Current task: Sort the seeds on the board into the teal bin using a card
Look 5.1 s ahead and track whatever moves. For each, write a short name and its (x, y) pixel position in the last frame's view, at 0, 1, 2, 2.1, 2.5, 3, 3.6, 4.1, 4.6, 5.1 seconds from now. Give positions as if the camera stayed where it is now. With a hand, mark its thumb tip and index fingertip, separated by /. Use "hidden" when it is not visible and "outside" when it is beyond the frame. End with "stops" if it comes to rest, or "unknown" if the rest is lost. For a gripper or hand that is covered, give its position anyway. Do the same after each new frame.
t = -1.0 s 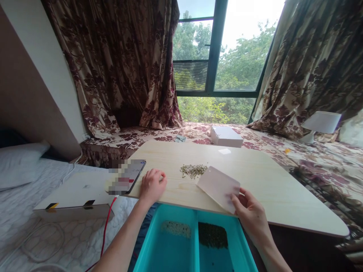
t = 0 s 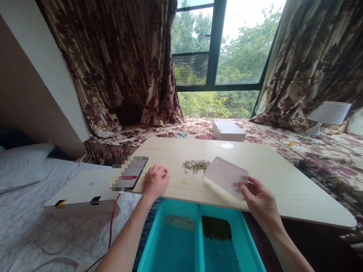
translucent white plastic card: (226, 177) (220, 179) (208, 183) (204, 187) (202, 189) (234, 175) (230, 174) (229, 174) (225, 177) (227, 176)
right hand: (238, 181)/(239, 176) (234, 182)/(234, 177) (220, 185)/(219, 180) (217, 190)/(217, 185) (216, 194)/(215, 187) (248, 179)/(247, 173) (241, 178)/(240, 171) stops

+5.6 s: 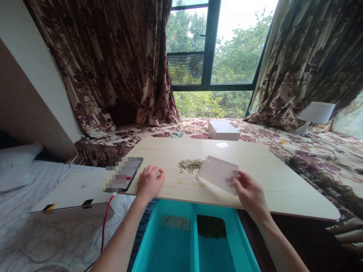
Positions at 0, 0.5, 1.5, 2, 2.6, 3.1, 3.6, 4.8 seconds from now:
translucent white plastic card: (219, 175) (219, 176) (213, 177) (214, 174) (205, 167) (207, 171) (184, 172) hidden
right hand: (231, 176)/(230, 171) (232, 178)/(230, 173) (228, 180)/(226, 174) (227, 175)/(226, 171) (217, 167)/(216, 165) (219, 171)/(217, 170) (202, 168)/(198, 166) unknown

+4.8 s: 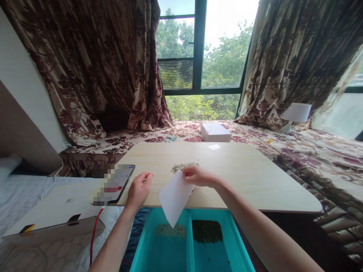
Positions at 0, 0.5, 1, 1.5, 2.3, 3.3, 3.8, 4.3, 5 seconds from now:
translucent white plastic card: hidden (197, 193) (215, 190) (223, 173) (219, 176) stops

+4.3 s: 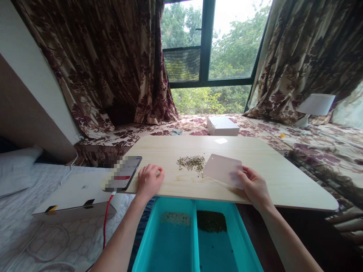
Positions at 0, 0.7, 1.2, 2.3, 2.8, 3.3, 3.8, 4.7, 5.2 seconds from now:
translucent white plastic card: (223, 171) (223, 171) (222, 171) (222, 170) (217, 169) (212, 168) (183, 178) (183, 186) (204, 191)
right hand: (237, 170)/(235, 166) (238, 170)/(235, 166) (236, 170)/(234, 166) (236, 170)/(233, 166) (230, 167)/(227, 165) (225, 165)/(223, 165) (200, 169)/(195, 167) (198, 175)/(194, 173) (223, 182)/(217, 178)

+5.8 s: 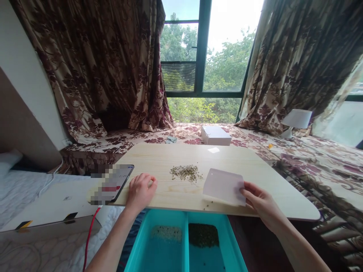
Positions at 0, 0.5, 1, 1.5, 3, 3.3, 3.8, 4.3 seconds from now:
translucent white plastic card: (224, 187) (227, 200) (230, 188) (210, 188) (204, 190) (189, 205) (218, 175) (213, 175)
right hand: (239, 187)/(236, 185) (243, 198)/(239, 195) (241, 190)/(242, 186) (221, 190)/(223, 187) (211, 195)/(217, 190) (200, 209)/(204, 202) (231, 177)/(230, 174) (226, 176)/(224, 174)

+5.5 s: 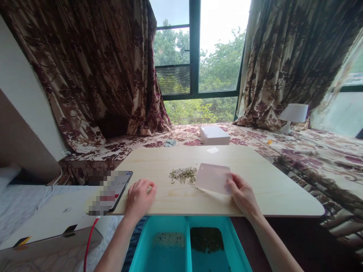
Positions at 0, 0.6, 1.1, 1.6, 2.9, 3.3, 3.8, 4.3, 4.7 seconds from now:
left hand: (154, 185)/(154, 187) (153, 186)/(154, 187) (154, 185)/(154, 187) (154, 185)/(154, 187) (152, 183)/(151, 177) (154, 184)/(152, 180) stops

